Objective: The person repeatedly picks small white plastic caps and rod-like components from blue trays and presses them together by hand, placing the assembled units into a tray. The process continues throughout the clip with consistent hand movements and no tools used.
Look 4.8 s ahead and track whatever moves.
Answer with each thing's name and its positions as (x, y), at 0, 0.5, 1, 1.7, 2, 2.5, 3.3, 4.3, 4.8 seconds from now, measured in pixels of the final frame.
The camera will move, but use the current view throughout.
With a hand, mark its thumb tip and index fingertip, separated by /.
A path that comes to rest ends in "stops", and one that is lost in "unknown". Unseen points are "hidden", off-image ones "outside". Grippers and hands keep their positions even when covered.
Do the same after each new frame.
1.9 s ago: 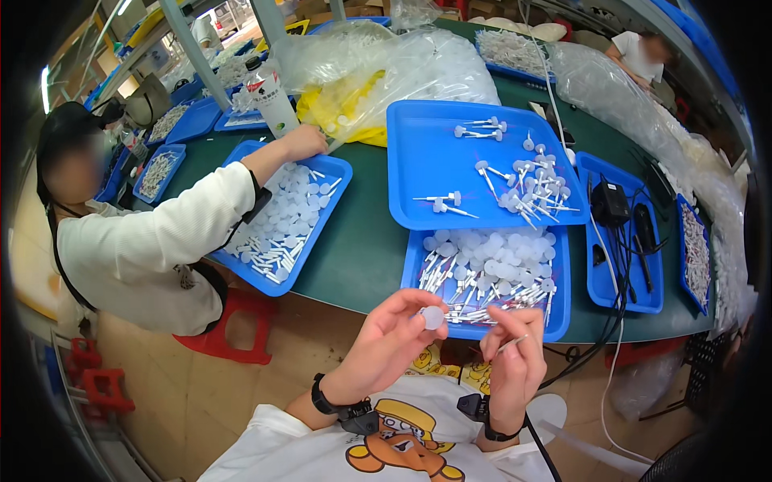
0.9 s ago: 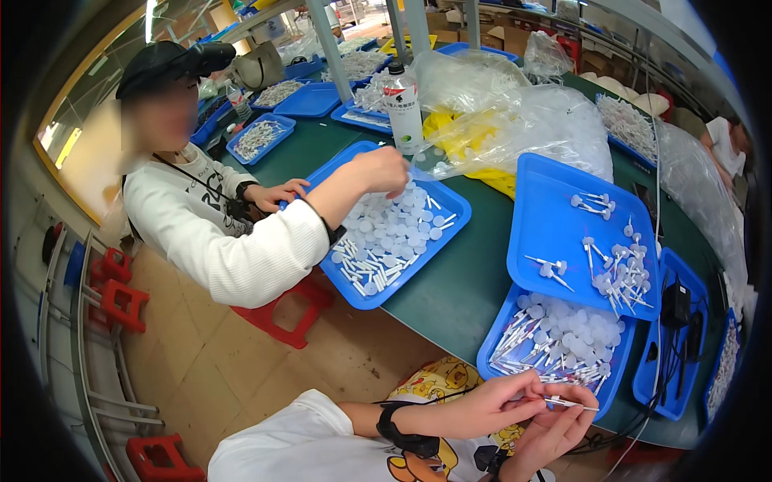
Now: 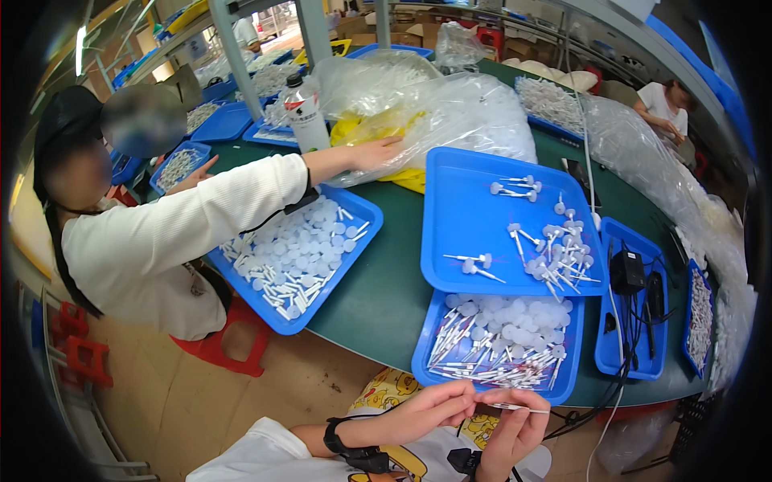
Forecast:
translucent white round cap: hidden hidden (434, 368) (451, 391) (450, 386) (448, 389) (453, 397) (442, 421) (446, 395)
white rod with red wires: (516, 407) (521, 409) (540, 407) (512, 433) (522, 433) (508, 438) (496, 420) (467, 420) (470, 405)
left hand: (470, 399)/(468, 413) (471, 401)/(470, 408) (433, 369)/(458, 332) (434, 400)/(445, 362) (436, 393)/(434, 377) (433, 382)/(452, 369) (447, 412)/(453, 382) (433, 428)/(445, 408) (442, 409)/(454, 376)
right hand: (518, 408)/(515, 389) (486, 408)/(515, 382) (495, 393)/(516, 389) (466, 402)/(482, 404) (475, 406)/(495, 406) (455, 407)/(475, 407) (447, 407)/(464, 391) (453, 420)/(453, 409) (474, 412)/(479, 399)

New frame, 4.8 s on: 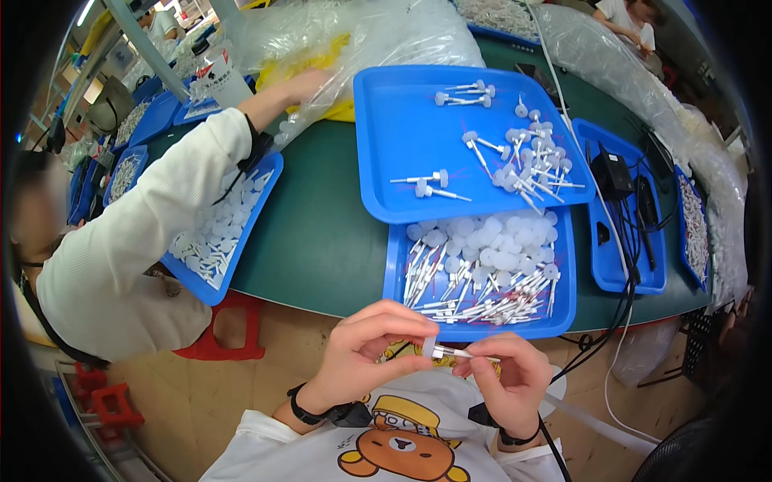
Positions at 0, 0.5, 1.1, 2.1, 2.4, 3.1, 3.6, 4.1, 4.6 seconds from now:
translucent white round cap: (429, 347) (476, 147) stops
white rod with red wires: (461, 353) (461, 164) stops
translucent white round cap: hidden hidden hidden hidden hidden (457, 303) (458, 311) (461, 325) (469, 339)
white rod with red wires: hidden hidden hidden (522, 306) (532, 327) (518, 350) (509, 348) (501, 347) (479, 345)
left hand: (427, 366)/(431, 325) (397, 306)/(400, 287) (420, 286)/(414, 276) (436, 267)/(438, 243) (427, 256)/(429, 237) (450, 316)/(457, 289) (450, 326)/(459, 296) (454, 342)/(465, 313) (458, 358)/(477, 323)
right hand: (466, 363)/(468, 347) (502, 281)/(513, 244) (460, 297)/(461, 285) (489, 318)/(503, 299) (499, 321)/(518, 299) (483, 338)/(493, 324) (477, 340)/(482, 327) (475, 342)/(482, 327) (461, 356)/(484, 349)

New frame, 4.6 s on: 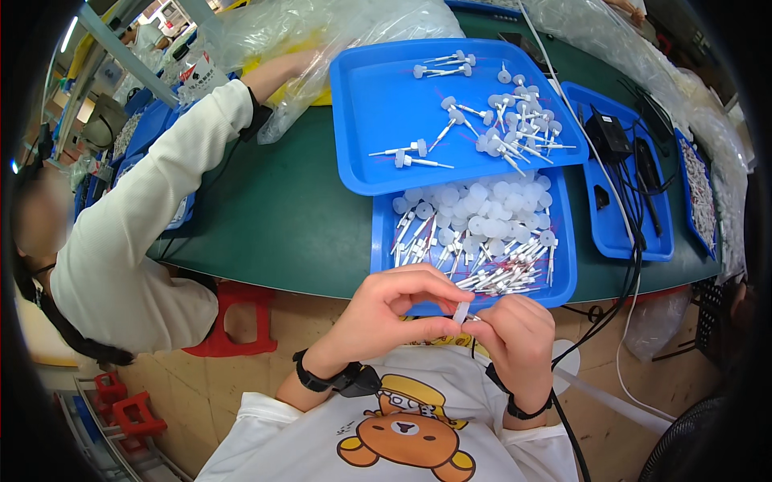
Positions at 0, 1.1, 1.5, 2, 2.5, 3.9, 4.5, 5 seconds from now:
translucent white round cap: (461, 312) (453, 344) (481, 266) hidden hidden hidden hidden hidden
white rod with red wires: (474, 318) (465, 343) (490, 273) hidden hidden hidden hidden hidden
translucent white round cap: hidden hidden hidden hidden hidden (449, 288) (453, 295) (466, 300)
white rod with red wires: hidden hidden hidden hidden hidden (555, 335) (541, 330) (509, 320)
left hand: (452, 333)/(468, 295) (444, 352)/(453, 330) (421, 320)/(417, 251) (419, 267)/(424, 253) (398, 254)/(410, 245) (431, 283)/(463, 275) (436, 288)/(466, 278) (452, 308)/(473, 279)
right hand: (456, 331)/(479, 322) (470, 346)/(464, 361) (491, 284)/(486, 277) (469, 297)/(465, 284) (471, 287)/(464, 275) (488, 319)/(502, 310) (477, 315)/(490, 302) (467, 316)/(476, 293)

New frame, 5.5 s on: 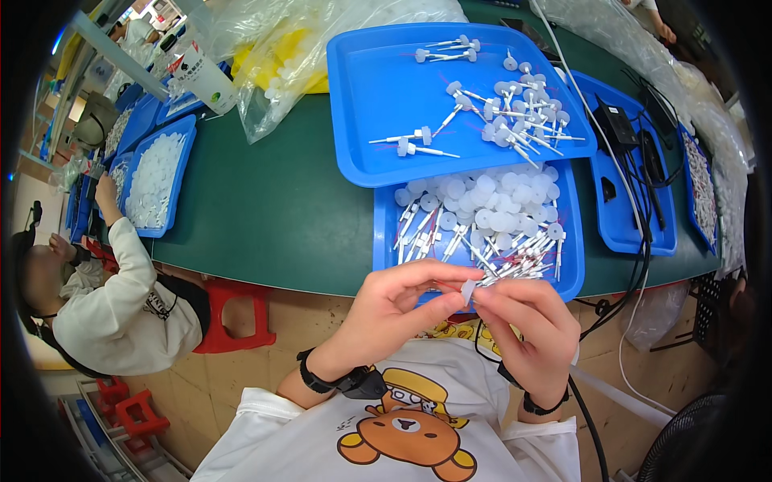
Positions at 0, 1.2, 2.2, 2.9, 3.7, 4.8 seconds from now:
translucent white round cap: (468, 292) (460, 319) (489, 57) stops
white rod with red wires: hidden (471, 321) (475, 48) stops
white rod with red wires: hidden hidden hidden (525, 274) (556, 281) (550, 314)
left hand: (456, 305)/(474, 271) (446, 332)/(465, 305) (418, 265)/(422, 250) (440, 237)/(444, 226) (473, 320)/(481, 287) (473, 324)/(483, 289)
right hand: (477, 315)/(482, 293) (473, 323)/(461, 336) (492, 268)/(504, 251) (506, 288)/(518, 276) (509, 296)/(539, 278) (506, 315)/(532, 299)

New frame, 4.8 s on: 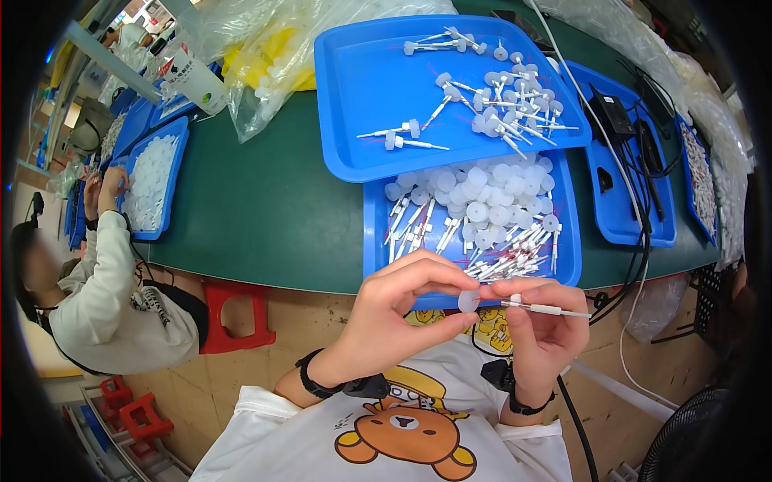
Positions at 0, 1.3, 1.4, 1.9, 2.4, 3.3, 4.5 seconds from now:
translucent white round cap: (468, 300) (467, 302) (467, 303) (468, 311) (462, 324) (457, 350) (434, 99)
white rod with red wires: (545, 308) (544, 320) (544, 322) (515, 324) (510, 327) (501, 347) (453, 119)
left hand: (467, 320)/(475, 283) (463, 325)/(478, 284) (463, 325)/(478, 284) (464, 333)/(474, 291) (459, 339)/(461, 312) (451, 366)/(457, 333) (414, 266)/(400, 261)
right hand: (500, 310)/(527, 294) (500, 316)/(526, 301) (498, 317)/(526, 302) (477, 329)/(495, 310) (478, 329)/(489, 318) (465, 356)/(472, 338) (474, 273)/(474, 261)

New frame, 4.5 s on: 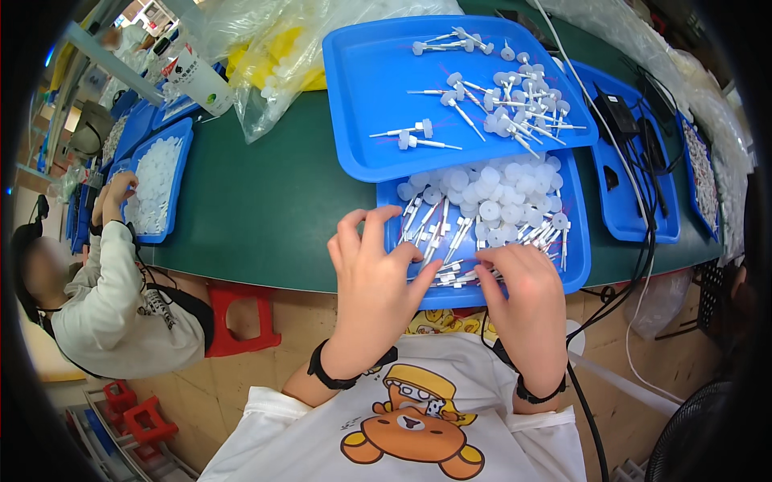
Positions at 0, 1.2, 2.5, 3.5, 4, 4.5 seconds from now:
translucent white round cap: hidden (500, 240) (492, 264) (478, 283) (480, 308) (490, 328)
white rod with red wires: hidden (457, 296) (461, 308) (462, 305) (462, 311) (471, 330)
left hand: (426, 266)/(412, 261) (447, 318)/(461, 276) (447, 331)/(466, 289) (455, 325)/(464, 284) (454, 324)/(454, 309) (460, 339)/(463, 325)
right hand: (487, 272)/(487, 260) (504, 252)/(500, 219) (490, 284)/(485, 248) (475, 300)/(483, 241) (465, 338)/(469, 288) (479, 356)/(482, 307)

